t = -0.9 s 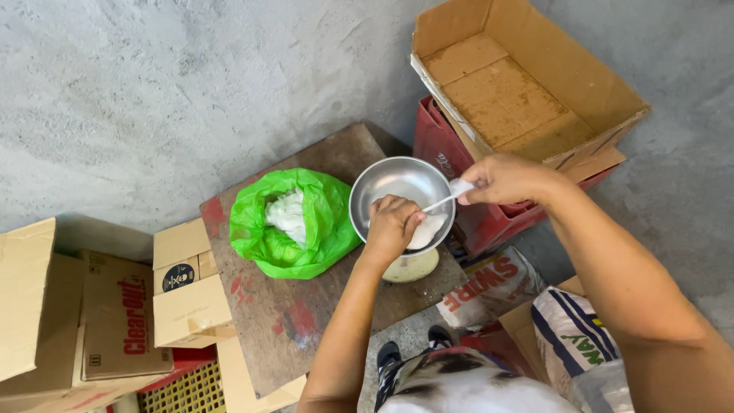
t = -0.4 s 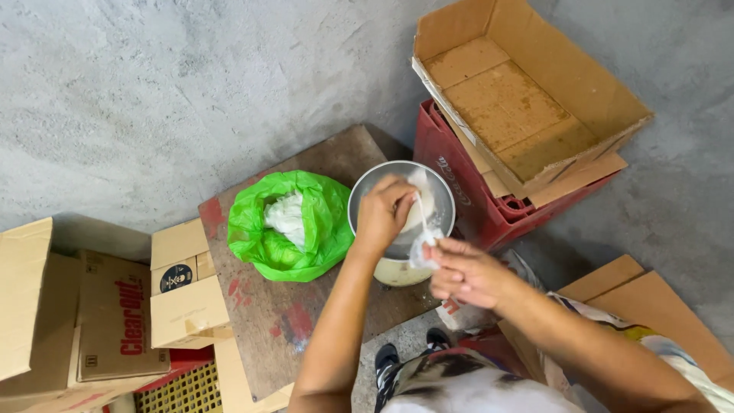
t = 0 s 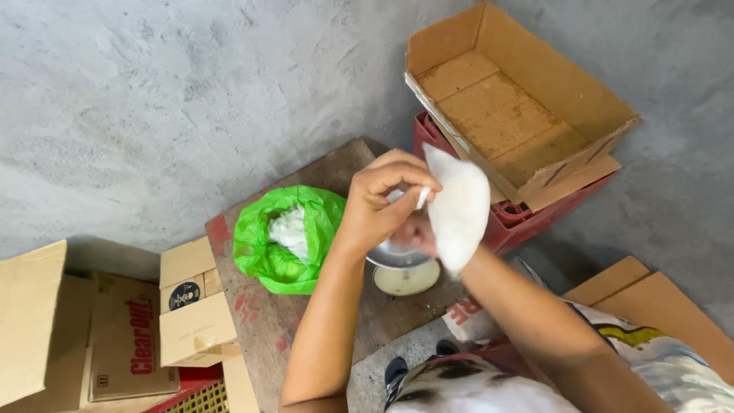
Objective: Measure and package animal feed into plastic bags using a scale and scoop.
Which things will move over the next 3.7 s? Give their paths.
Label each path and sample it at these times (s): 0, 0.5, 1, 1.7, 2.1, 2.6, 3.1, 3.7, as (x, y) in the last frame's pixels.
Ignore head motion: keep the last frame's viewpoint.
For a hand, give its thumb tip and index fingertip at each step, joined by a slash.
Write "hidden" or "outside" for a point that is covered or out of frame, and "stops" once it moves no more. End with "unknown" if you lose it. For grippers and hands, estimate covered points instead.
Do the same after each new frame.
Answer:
small clear plastic bag of white powder: (458, 210) (419, 220) (418, 213) (405, 227) (404, 230) (405, 231) (406, 236) (413, 232)
left hand: (425, 188)/(434, 187) (402, 206)/(406, 198) (399, 207)/(402, 206) (401, 223)/(399, 220) (394, 211)/(396, 215) (387, 210)/(387, 223) (390, 213)/(394, 227) (400, 218)/(397, 217)
right hand: (405, 217)/(400, 220) (414, 211)/(411, 211) (407, 226)/(409, 213) (408, 222)/(411, 214) (406, 222)/(408, 213) (406, 211)/(410, 210) (406, 220)/(410, 214) (411, 205)/(415, 202)

